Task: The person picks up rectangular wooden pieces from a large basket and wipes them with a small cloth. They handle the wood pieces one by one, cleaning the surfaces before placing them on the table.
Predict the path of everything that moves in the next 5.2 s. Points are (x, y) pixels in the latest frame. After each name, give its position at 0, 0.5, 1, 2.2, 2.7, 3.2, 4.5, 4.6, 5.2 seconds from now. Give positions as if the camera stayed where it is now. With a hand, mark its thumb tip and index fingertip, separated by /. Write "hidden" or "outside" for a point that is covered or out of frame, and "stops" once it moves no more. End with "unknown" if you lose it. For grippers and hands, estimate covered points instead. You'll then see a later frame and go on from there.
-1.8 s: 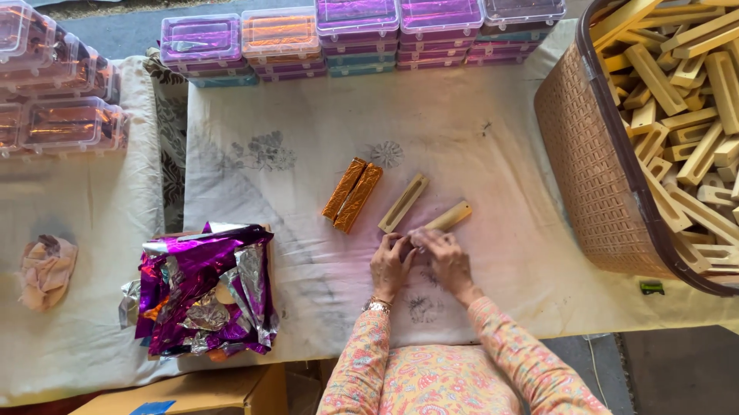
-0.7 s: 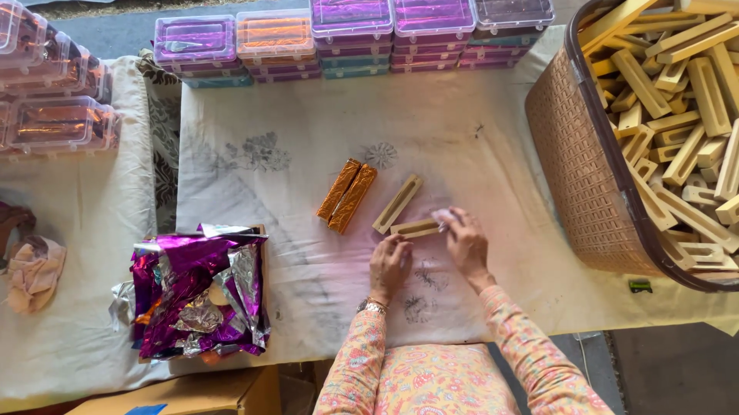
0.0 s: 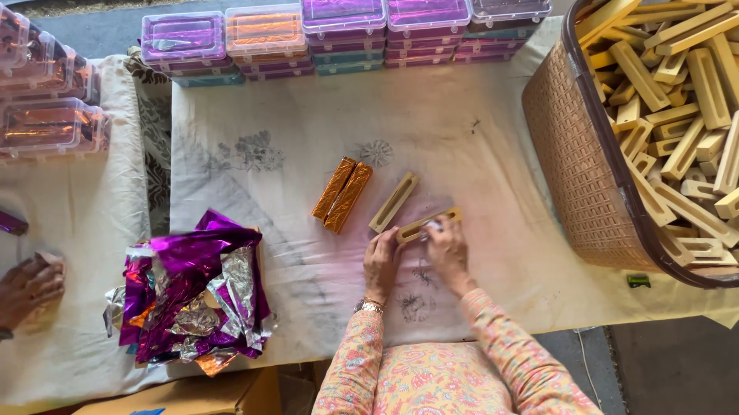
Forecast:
slotted wooden piece: (428, 226) (421, 226) (422, 223) (424, 217) (424, 217) (422, 221) (497, 200) stops
slotted wooden piece: (394, 202) (394, 202) (394, 202) (394, 202) (394, 202) (394, 202) (394, 202) (394, 202) (420, 232)
small pale pink cloth: (434, 226) (447, 218) (450, 204) (409, 230) (400, 239) (423, 218) (480, 198) (483, 200) (451, 215)
left hand: (404, 244)/(396, 227) (406, 246)/(391, 230) (407, 247)/(391, 230) (394, 234)/(399, 241) (391, 235)/(397, 239) (393, 233)/(399, 243) (394, 237)/(399, 238) (397, 240)/(398, 239) (405, 253)/(397, 232)
right hand: (429, 235)/(424, 227) (448, 226)/(442, 214) (456, 215)/(444, 200) (428, 244)/(406, 223) (416, 253)/(400, 234) (435, 234)/(420, 220) (473, 216)/(480, 195) (481, 213)/(480, 191) (450, 227)/(444, 216)

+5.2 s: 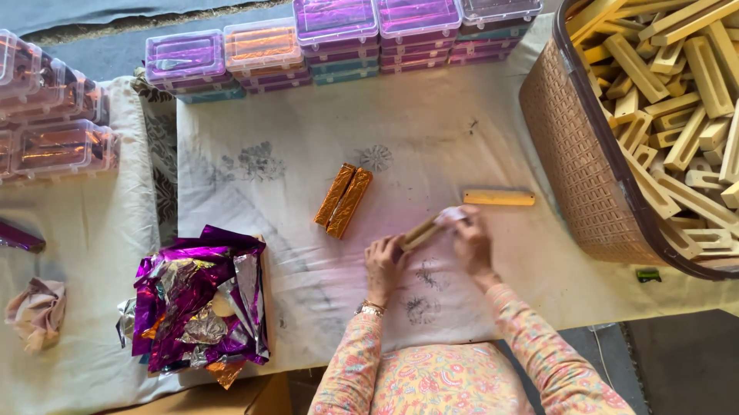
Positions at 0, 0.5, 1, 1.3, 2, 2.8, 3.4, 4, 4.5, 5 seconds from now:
small pale pink cloth: (453, 216) (445, 223) (457, 222) (433, 235) (435, 222) (414, 233) (406, 246) (418, 239) (418, 237) (453, 214)
right hand: (453, 228)/(445, 216) (444, 230)/(442, 221) (458, 233)/(451, 220) (426, 255)/(425, 238) (447, 235)/(433, 221) (433, 240)/(419, 231) (413, 257)/(411, 244) (417, 249)/(413, 243) (421, 246)/(416, 240) (455, 214)/(452, 203)

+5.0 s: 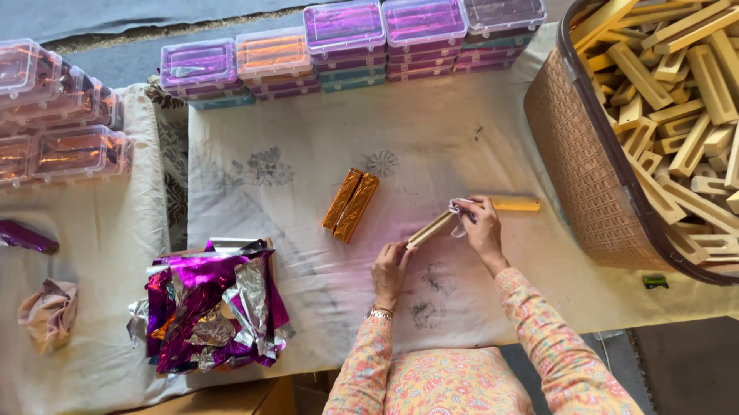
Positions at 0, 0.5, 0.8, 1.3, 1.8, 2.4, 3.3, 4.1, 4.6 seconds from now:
small pale pink cloth: (458, 214) (435, 214) (418, 236) (429, 222) (447, 207) (443, 206) (415, 242) (430, 217) (414, 241)
left hand: (413, 249)/(405, 241) (403, 239)/(411, 244) stops
right hand: (461, 215)/(457, 204) (448, 227)/(430, 211) (429, 247)/(417, 232) (432, 226)/(429, 222) (454, 212)/(445, 199) (449, 210)/(439, 196) (429, 251)/(409, 235) (437, 221)/(426, 212) (427, 253)/(407, 237)

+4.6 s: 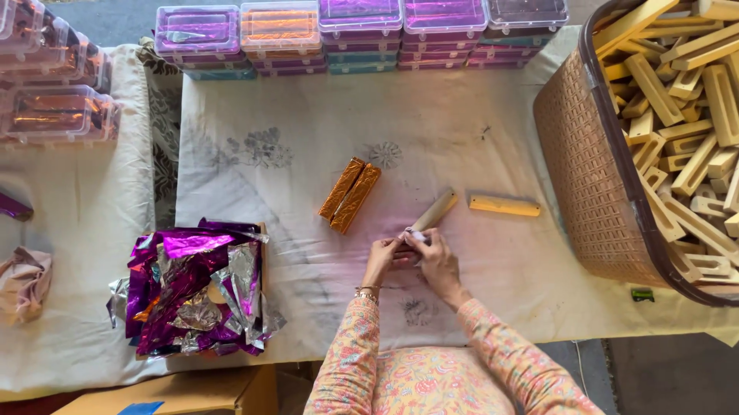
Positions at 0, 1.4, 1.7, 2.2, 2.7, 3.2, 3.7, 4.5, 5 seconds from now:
small pale pink cloth: (415, 236) (438, 210) (427, 221) (455, 212) (428, 228) (425, 231) (413, 236) (424, 233) (411, 234)
left hand: (401, 233)/(408, 240) (402, 231)/(408, 239) (402, 232)/(409, 239) (403, 232)/(399, 230) (412, 247)/(403, 231) (413, 247)/(401, 231) (410, 246)/(400, 228) (414, 246)/(399, 229) (406, 242)/(397, 227)
right hand: (426, 250)/(407, 232) (445, 218)/(433, 206) (435, 231)/(420, 216) (461, 221)/(458, 202) (434, 243)/(425, 233) (427, 241)/(421, 234) (421, 244)/(416, 229) (427, 238)/(423, 231) (417, 242)/(414, 232)

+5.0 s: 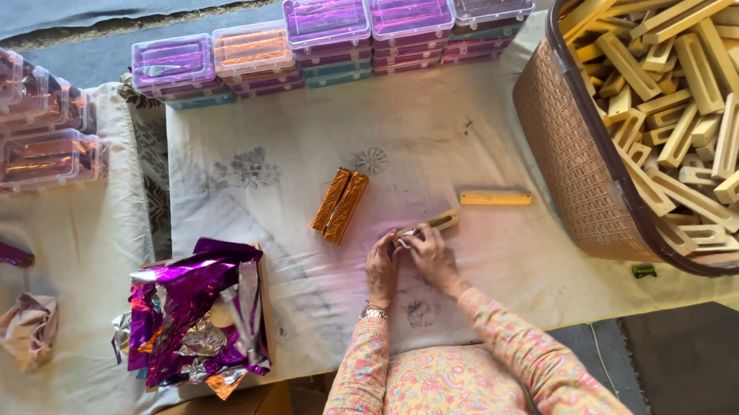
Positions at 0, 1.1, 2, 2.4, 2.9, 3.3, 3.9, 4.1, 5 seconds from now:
slotted wooden piece: (495, 198) (495, 198) (430, 227) (421, 233) (426, 232) (428, 238) (432, 237) (430, 234) (420, 226)
slotted wooden piece: (430, 226) (428, 230) (428, 236) (419, 242) (427, 242) (429, 248) (434, 245) (433, 243) (423, 234)
small pale pink cloth: (406, 237) (513, 159) (505, 160) stops
left hand: (400, 247)/(390, 233) (404, 248)/(392, 231) (398, 248)/(394, 231) (402, 252)/(397, 234) (404, 251)/(396, 232) (398, 248)/(392, 241) (410, 249)/(411, 231) (410, 247)/(410, 232) (404, 242)/(401, 220)
right hand: (412, 246)/(407, 236) (502, 181)/(514, 149) (417, 241)/(406, 226) (430, 241)/(419, 226) (451, 233)/(441, 218) (451, 243)/(444, 234) (450, 238)/(454, 225) (448, 253)/(445, 224) (448, 232)/(444, 215)

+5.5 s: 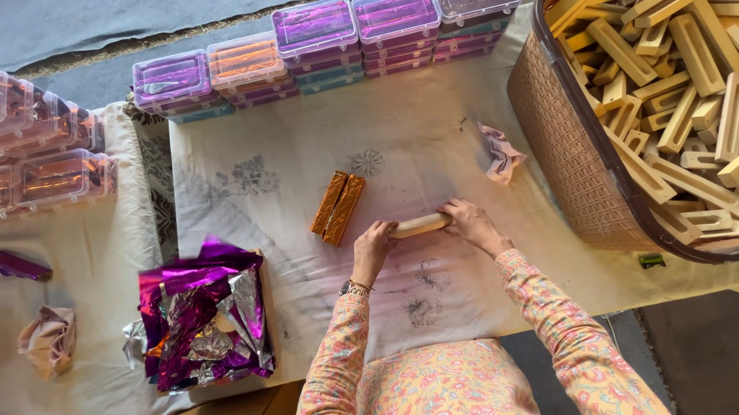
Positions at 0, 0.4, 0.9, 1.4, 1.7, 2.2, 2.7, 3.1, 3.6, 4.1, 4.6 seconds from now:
left hand: (398, 242)/(397, 223) (397, 238)/(391, 213) (395, 244)/(384, 213) (383, 235)/(366, 216) (386, 234)/(367, 213) (391, 240)/(371, 216) (398, 240)/(396, 215) (397, 238)/(396, 216) (399, 241)/(393, 210) (398, 236)/(395, 220) (398, 236)/(382, 218)
right hand: (445, 230)/(439, 210) (449, 226)/(443, 208) (449, 236)/(443, 202) (446, 235)/(459, 195) (446, 233)/(459, 195) (448, 235)/(453, 199) (456, 223)/(451, 205) (453, 224)/(449, 204) (454, 229)/(449, 203) (455, 224)/(452, 204) (455, 226)/(452, 209)

